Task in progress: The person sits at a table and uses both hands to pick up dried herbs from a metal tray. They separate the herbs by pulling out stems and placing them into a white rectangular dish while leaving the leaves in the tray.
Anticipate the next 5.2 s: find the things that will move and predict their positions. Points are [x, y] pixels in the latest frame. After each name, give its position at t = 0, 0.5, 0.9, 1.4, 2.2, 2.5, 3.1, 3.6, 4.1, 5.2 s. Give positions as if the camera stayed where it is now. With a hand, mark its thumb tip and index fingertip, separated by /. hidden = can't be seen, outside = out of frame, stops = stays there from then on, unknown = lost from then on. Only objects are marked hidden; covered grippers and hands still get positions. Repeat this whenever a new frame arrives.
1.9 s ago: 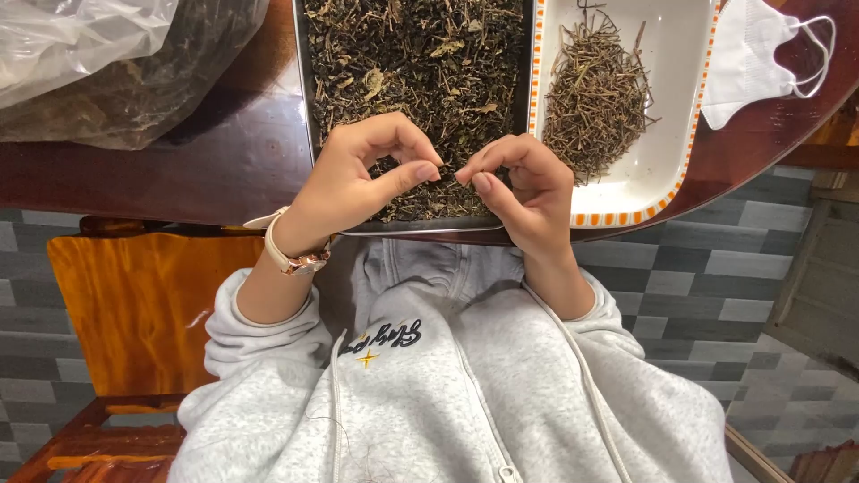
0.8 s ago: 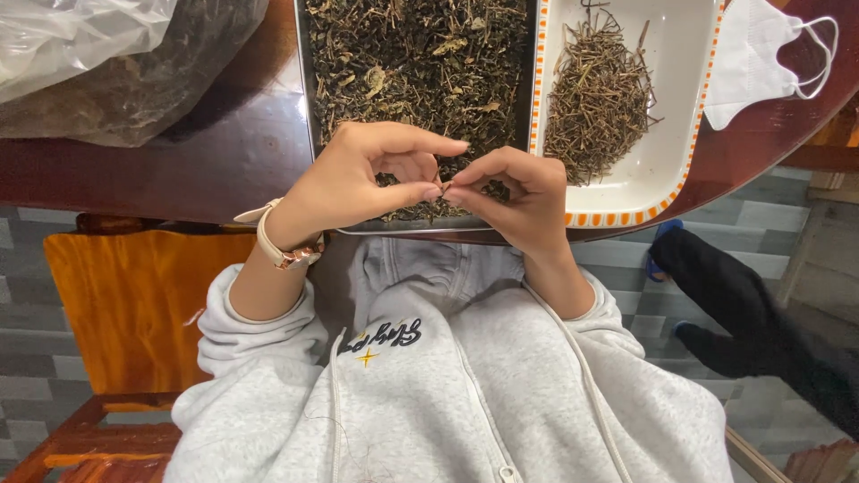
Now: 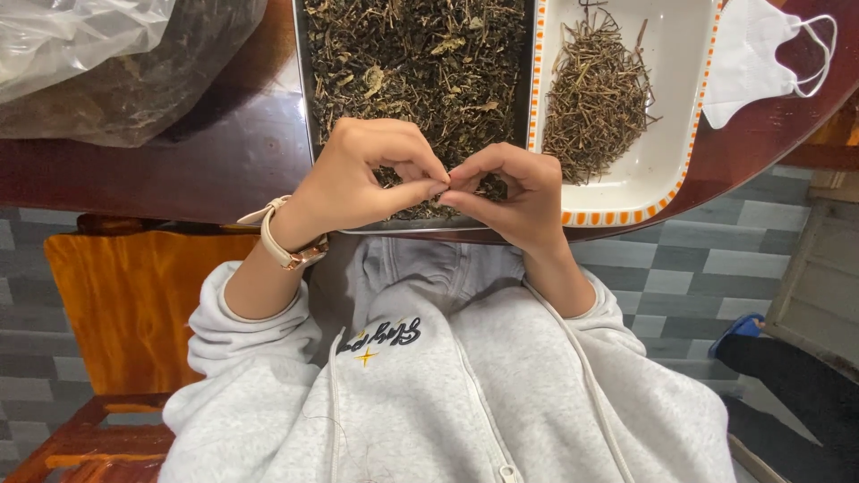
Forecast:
dried herb sprig: [447, 186] [441, 180] [441, 176] [439, 173] [446, 194] [449, 213] [395, 164] [462, 187] [473, 191] [466, 213]
left hand: [440, 185]/[445, 182] [441, 171]/[442, 175] [436, 160]/[437, 169] [430, 160]/[430, 166] [429, 185]/[441, 197] [433, 194]/[444, 212] [381, 154]/[380, 157] [455, 176]/[459, 181] [468, 186]/[470, 185] [471, 217]/[459, 211]
right hand: [440, 194]/[455, 174] [445, 183]/[447, 176] [447, 181]/[450, 175] [445, 180]/[448, 186] [446, 208]/[447, 191] [447, 214]/[454, 216] [461, 180]/[457, 170] [461, 201]/[463, 183] [474, 184]/[474, 188] [458, 209]/[465, 211]

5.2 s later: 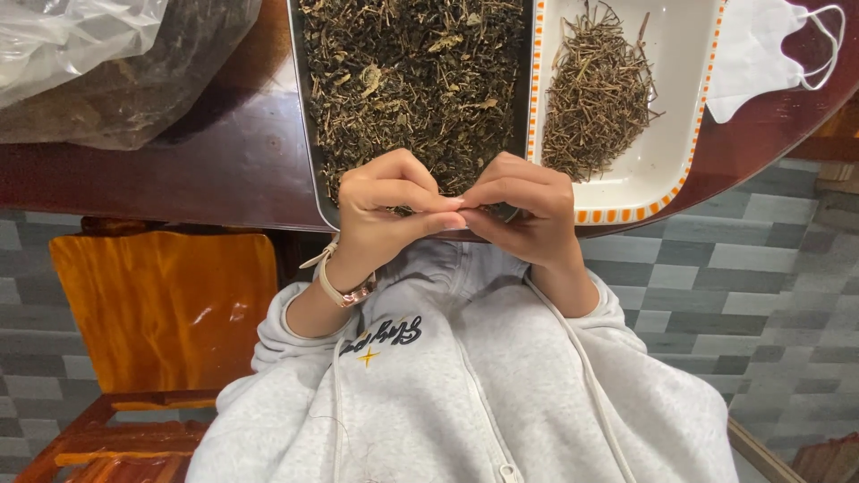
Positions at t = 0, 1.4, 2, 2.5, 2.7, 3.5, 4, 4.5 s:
dried herb sprig: hidden hidden hidden [441, 184] [437, 183] [441, 184] [460, 179] hidden
left hand: [465, 214]/[453, 207] [403, 157]/[408, 165] [428, 171]/[419, 182] [432, 183]/[435, 184] [432, 186]/[434, 187] [435, 184]/[438, 186] [440, 182]/[440, 178] [422, 168]/[412, 182]
right hand: [453, 205]/[460, 207] [597, 121]/[614, 100] [508, 159]/[515, 147] [448, 190]/[447, 184] [436, 185]/[435, 179] [452, 175]/[445, 181] [470, 173]/[472, 172] [612, 124]/[618, 110]

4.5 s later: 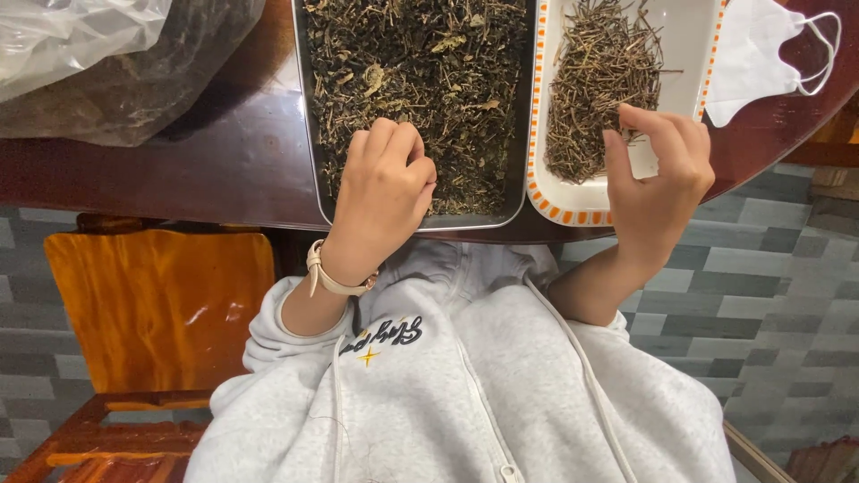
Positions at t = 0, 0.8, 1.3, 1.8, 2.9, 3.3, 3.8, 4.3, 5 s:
dried herb sprig: hidden [448, 184] [500, 174] hidden hidden hidden hidden hidden hidden
dried herb sprig: hidden hidden hidden hidden [429, 198] [453, 192] [471, 184] [464, 188] [445, 206]
left hand: [425, 168]/[415, 182] [439, 180]/[436, 188] [416, 173]/[405, 177] [388, 176]/[390, 185] [425, 189]/[415, 194] [421, 187]/[416, 188] [423, 199]/[392, 184] [416, 178]/[405, 191] [438, 196]/[435, 202]
right hand: [615, 125]/[621, 112] [467, 182]/[466, 183] [505, 166]/[506, 166] [577, 132]/[593, 111] [429, 201]/[435, 194] [454, 193]/[462, 193] [471, 183]/[477, 186] [465, 188]/[470, 188] [449, 199]/[451, 201]

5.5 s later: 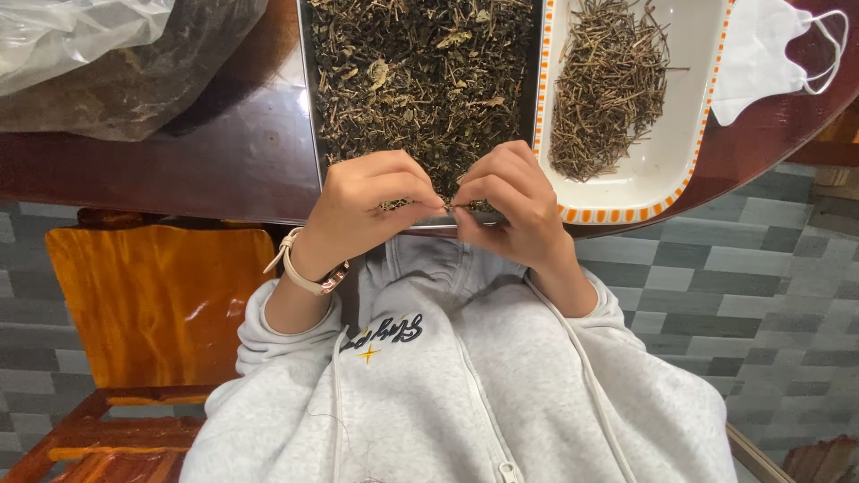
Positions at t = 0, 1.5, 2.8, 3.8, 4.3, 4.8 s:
left hand: [444, 192]/[437, 206] [447, 141]/[440, 118] [440, 178]/[443, 167] [443, 183]/[441, 177] [438, 187]/[433, 186] [434, 185]/[432, 181]
right hand: [452, 200]/[460, 201] [623, 120]/[619, 128] [447, 171]/[452, 177] [452, 177]/[462, 177] [452, 182]/[459, 188] [454, 188]/[462, 194]

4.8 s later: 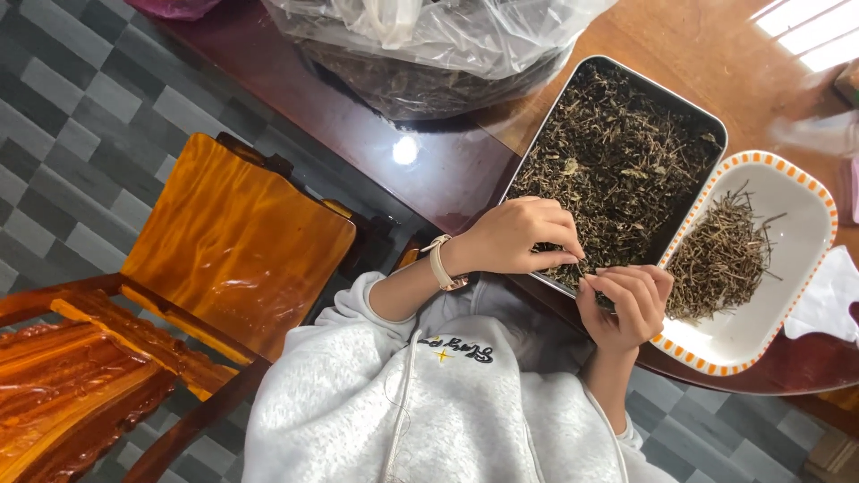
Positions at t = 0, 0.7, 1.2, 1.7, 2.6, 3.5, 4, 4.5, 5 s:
handful of dried herbs: hidden hidden hidden hidden hidden [635, 207] [629, 207] [618, 214] [621, 217]
left hand: [576, 260]/[574, 257] [578, 263]/[571, 261] [575, 270]/[566, 260] [591, 222]/[581, 207] [624, 237]/[638, 225] [652, 174]/[665, 197] [647, 180]/[661, 190] [641, 187]/[654, 197] [649, 184]/[662, 194]
right hand: [585, 272]/[587, 279] [581, 265]/[586, 262] [576, 263]/[581, 268] [719, 287]/[743, 280] [670, 231]/[688, 215] [642, 229]/[653, 218] [638, 223]/[643, 216] [634, 219]/[643, 211] [649, 222]/[653, 221]

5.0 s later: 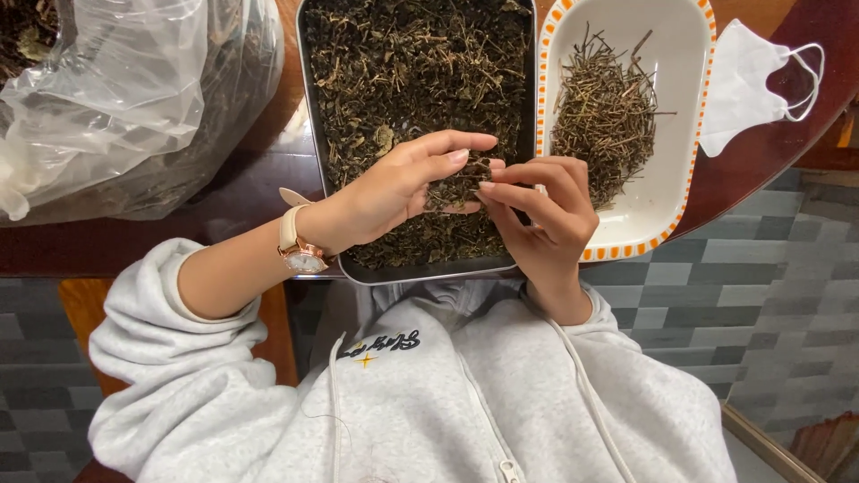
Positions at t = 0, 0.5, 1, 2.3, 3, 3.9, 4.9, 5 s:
handful of dried herbs: [458, 184] [454, 172] [461, 167] [461, 186] [470, 185] [457, 179] [456, 192] hidden
left hand: [459, 140]/[492, 123] [454, 140]/[490, 120] [450, 166]/[479, 78] [444, 209]/[513, 136] [472, 197]/[506, 160] [449, 174]/[502, 145] [439, 205]/[519, 143] [452, 179]/[509, 170]
right hand: [485, 179]/[482, 185] [480, 175]/[472, 180] [494, 189]/[496, 193] [471, 199]/[477, 198] [500, 194]/[504, 192] [533, 184]/[545, 172] [480, 185]/[487, 187] [500, 186]/[504, 184]

